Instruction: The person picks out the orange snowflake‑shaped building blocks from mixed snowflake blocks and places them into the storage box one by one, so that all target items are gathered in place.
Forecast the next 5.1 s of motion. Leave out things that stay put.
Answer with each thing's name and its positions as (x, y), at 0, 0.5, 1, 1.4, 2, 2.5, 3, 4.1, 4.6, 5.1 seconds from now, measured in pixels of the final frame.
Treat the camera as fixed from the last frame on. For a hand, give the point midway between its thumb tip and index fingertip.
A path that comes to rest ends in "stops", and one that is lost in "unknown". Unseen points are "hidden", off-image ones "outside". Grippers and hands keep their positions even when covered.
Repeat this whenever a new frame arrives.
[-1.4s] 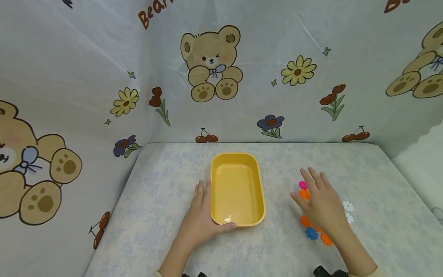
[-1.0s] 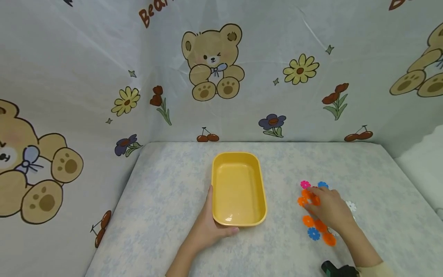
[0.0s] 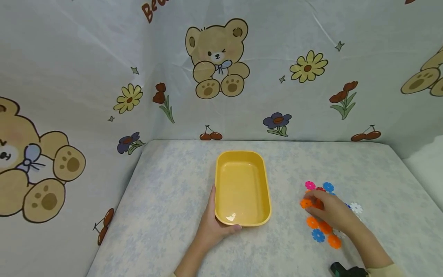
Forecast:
orange snowflake block: (306, 203) (306, 205) (287, 182) (260, 170) (238, 170) (230, 174) stops
right hand: (308, 207) (307, 208) (290, 184) (263, 173) (240, 173) (232, 177) (235, 177) (265, 167) (315, 198) (314, 200)

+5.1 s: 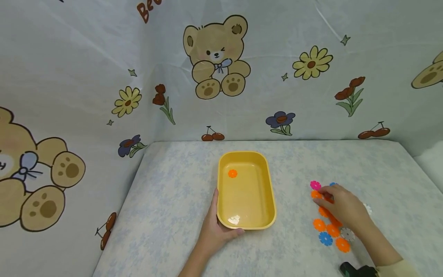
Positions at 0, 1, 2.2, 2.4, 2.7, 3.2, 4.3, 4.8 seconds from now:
orange snowflake block: (316, 195) (314, 196) (293, 180) (273, 174) (245, 175) (232, 184) (231, 179) (231, 180)
right hand: (320, 201) (317, 198) (296, 182) (276, 177) (250, 178) (234, 186) (237, 184) (269, 176)

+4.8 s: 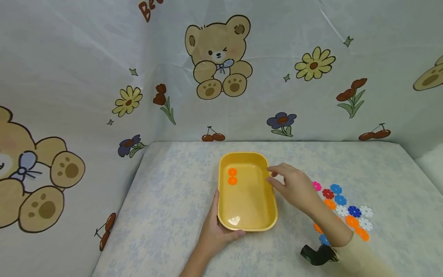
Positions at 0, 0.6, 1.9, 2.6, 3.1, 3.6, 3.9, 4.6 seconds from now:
orange snowflake block: (330, 205) (330, 204) (326, 203) (325, 203) (292, 182) (252, 178) (237, 183) (232, 191)
right hand: (270, 178) (334, 210) (328, 208) (326, 207) (296, 186) (255, 182) (241, 187) (237, 197)

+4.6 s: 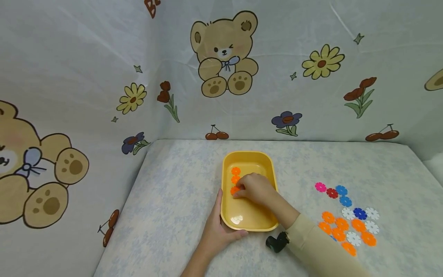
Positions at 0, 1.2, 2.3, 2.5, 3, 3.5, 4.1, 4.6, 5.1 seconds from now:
orange snowflake block: (328, 218) (328, 218) (328, 218) (328, 214) (328, 214) (329, 216) (294, 185) (253, 183) (237, 197)
right hand: (240, 197) (244, 187) (332, 220) (330, 220) (329, 220) (330, 220) (297, 190) (256, 188) (240, 201)

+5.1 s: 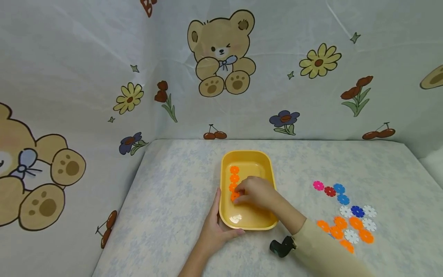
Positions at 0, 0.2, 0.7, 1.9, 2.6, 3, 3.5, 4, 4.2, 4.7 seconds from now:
orange snowflake block: (323, 225) (323, 225) (323, 225) (323, 225) (321, 220) (321, 220) (318, 213) (287, 189) (271, 186) (245, 205)
right hand: (238, 201) (237, 204) (237, 199) (325, 226) (322, 225) (322, 225) (321, 217) (290, 193) (273, 191) (248, 208)

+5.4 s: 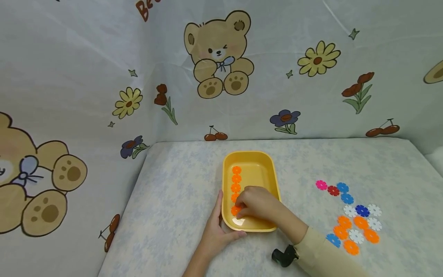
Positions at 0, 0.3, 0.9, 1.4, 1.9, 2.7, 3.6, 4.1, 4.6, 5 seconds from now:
orange snowflake block: (344, 222) (344, 222) (344, 222) (344, 222) (345, 221) (340, 214) (313, 181) (271, 164) (253, 167) (253, 171)
right hand: (240, 214) (240, 215) (267, 197) (337, 219) (345, 226) (341, 217) (315, 181) (273, 164) (255, 167) (253, 171)

